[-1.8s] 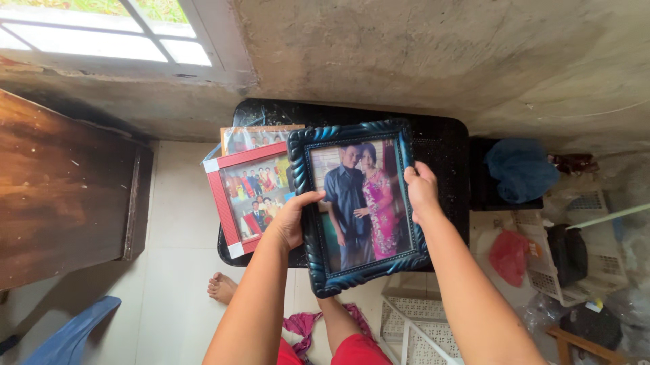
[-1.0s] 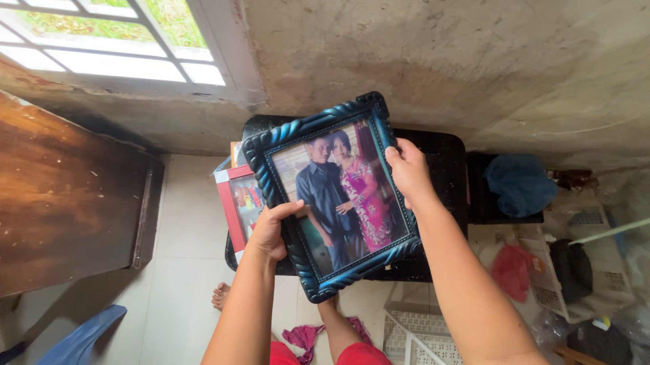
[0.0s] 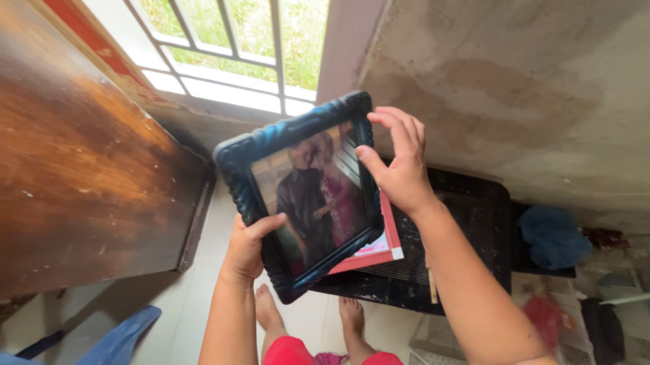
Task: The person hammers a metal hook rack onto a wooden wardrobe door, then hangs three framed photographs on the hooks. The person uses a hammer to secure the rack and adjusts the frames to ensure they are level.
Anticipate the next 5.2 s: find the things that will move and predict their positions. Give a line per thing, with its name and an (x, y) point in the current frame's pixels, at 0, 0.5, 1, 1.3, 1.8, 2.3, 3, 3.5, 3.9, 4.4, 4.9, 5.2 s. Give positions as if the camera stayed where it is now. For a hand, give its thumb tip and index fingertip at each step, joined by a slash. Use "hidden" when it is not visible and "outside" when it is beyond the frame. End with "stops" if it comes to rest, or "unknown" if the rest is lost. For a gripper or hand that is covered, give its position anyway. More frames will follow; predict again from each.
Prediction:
ornate dark blue picture frame with couple photo: (308, 195) (238, 208) (197, 205) (167, 209) (141, 204) (4, 290) hidden hidden hidden hidden hidden hidden
left hand: (280, 220)/(284, 204) (209, 225)/(217, 208) (170, 223)/(179, 212) (145, 228)/(146, 225) (114, 229)/(113, 246) outside unknown
right hand: (361, 153)/(372, 120) (255, 158)/(254, 105) (216, 140)/(204, 119) (184, 137)/(164, 109) (121, 107)/(79, 57) outside unknown

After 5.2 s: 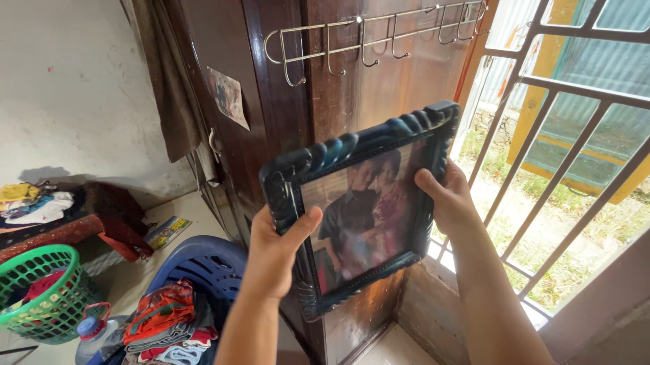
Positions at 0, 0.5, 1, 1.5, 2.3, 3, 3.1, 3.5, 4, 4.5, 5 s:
ornate dark blue picture frame with couple photo: (364, 213) (357, 217) (355, 211) (338, 176) (303, 161) (311, 164) (310, 166) (311, 170) (305, 169) (302, 173) (302, 176)
left hand: (317, 211)/(313, 206) (342, 214)/(341, 203) (346, 189)/(341, 178) (343, 134)/(330, 126) (295, 99)/(284, 70) (292, 96)/(291, 79) (292, 98)/(292, 74) (292, 95)/(286, 65) (252, 129)/(214, 129) (240, 126)/(224, 129) (241, 133)/(229, 135)
right hand: (421, 174)/(418, 157) (411, 192)/(415, 171) (408, 182)/(413, 164) (399, 134)/(405, 115) (367, 118)/(369, 102) (371, 116)/(370, 103) (371, 115)/(371, 103) (365, 115)/(364, 105) (365, 121)/(363, 111) (292, 89)/(303, 34) (293, 104)/(283, 63)

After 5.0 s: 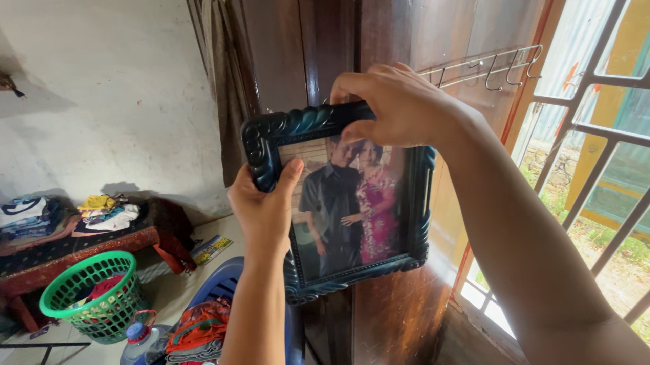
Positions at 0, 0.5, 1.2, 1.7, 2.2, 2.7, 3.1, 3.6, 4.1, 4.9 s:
ornate dark blue picture frame with couple photo: (345, 203) (342, 200) (341, 202) (342, 197) (348, 196) (347, 196) (351, 198) (353, 191) (345, 189) (346, 196)
left hand: (296, 161)/(286, 163) (296, 168)/(288, 165) (292, 172)/(282, 168) (291, 169)/(282, 168) (295, 175)/(287, 174) (303, 193)/(292, 188) (311, 208)/(295, 202) (310, 208)/(301, 211) (309, 208)/(302, 209) (315, 214)/(301, 214)
right hand: (343, 139)/(338, 106) (346, 144)/(345, 109) (356, 144)/(348, 122) (366, 145)/(356, 127) (370, 146)/(359, 106) (386, 130)/(450, 75) (407, 157)/(470, 134) (395, 158)/(438, 115) (335, 167)/(375, 107) (345, 172)/(387, 115)

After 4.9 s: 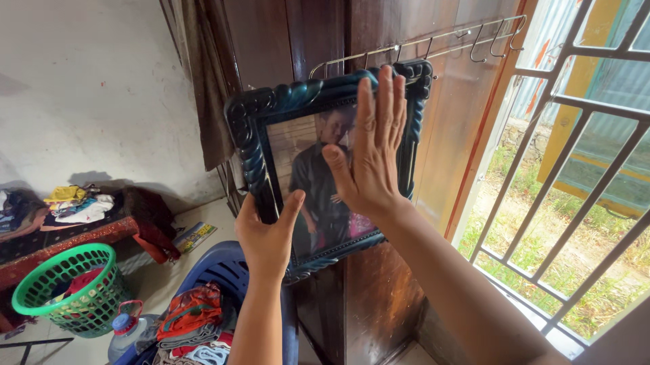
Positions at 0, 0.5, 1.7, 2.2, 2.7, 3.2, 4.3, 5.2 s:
left hand: (300, 193)/(285, 194) (295, 203)/(274, 201) (294, 215)/(283, 215) (286, 208)/(279, 211) (284, 208)/(278, 208) (281, 209)/(275, 211) (288, 210)/(280, 212) (293, 228)/(256, 202)
right hand: (329, 146)/(371, 85) (345, 149)/(383, 100) (328, 119)/(347, 66) (334, 124)/(329, 95) (345, 116)/(336, 99) (341, 120)/(342, 105) (337, 123)/(334, 89) (351, 183)/(390, 133)

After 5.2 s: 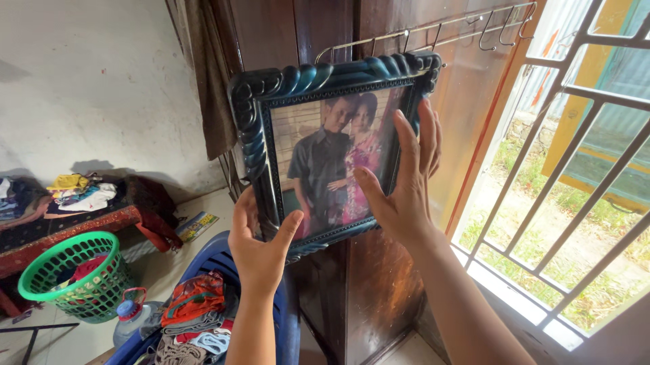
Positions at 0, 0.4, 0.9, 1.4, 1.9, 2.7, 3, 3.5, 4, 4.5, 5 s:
ornate dark blue picture frame with couple photo: (335, 159) (339, 157) (338, 155) (335, 153) (332, 155) (341, 154) (341, 144) (341, 144) (341, 144) hidden hidden
left hand: (299, 213)/(261, 186) (299, 223)/(266, 196) (292, 225)/(282, 212) (296, 226)/(284, 212) (294, 227)/(282, 212) (304, 238)/(242, 197) (337, 242)/(293, 190) (422, 250)/(438, 210) (574, 301)/(588, 283) outside outside
right hand: (358, 168)/(398, 116) (369, 187)/(402, 147) (349, 203)/(377, 159) (348, 206)/(377, 159) (346, 207)/(375, 160) (356, 204)/(395, 161) (383, 211)/(431, 170) (519, 251)/(599, 219) outside outside outside

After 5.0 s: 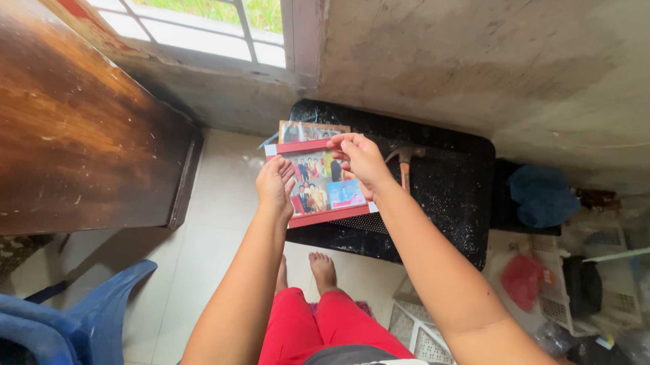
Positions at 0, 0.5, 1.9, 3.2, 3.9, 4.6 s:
red picture frame with photo collage: (321, 181) (327, 176) (326, 162) (236, 160) (212, 143) (211, 154)
left hand: (280, 160)/(281, 156) (295, 190)/(277, 187) (286, 174)/(283, 179) (181, 163)/(175, 162) (205, 174)/(189, 151) (174, 152)/(177, 138)
right hand: (342, 143)/(333, 142) (341, 151)/(333, 152) (381, 145)/(381, 141) (257, 106)/(252, 104) (259, 133)/(237, 114) (234, 110)/(230, 106)

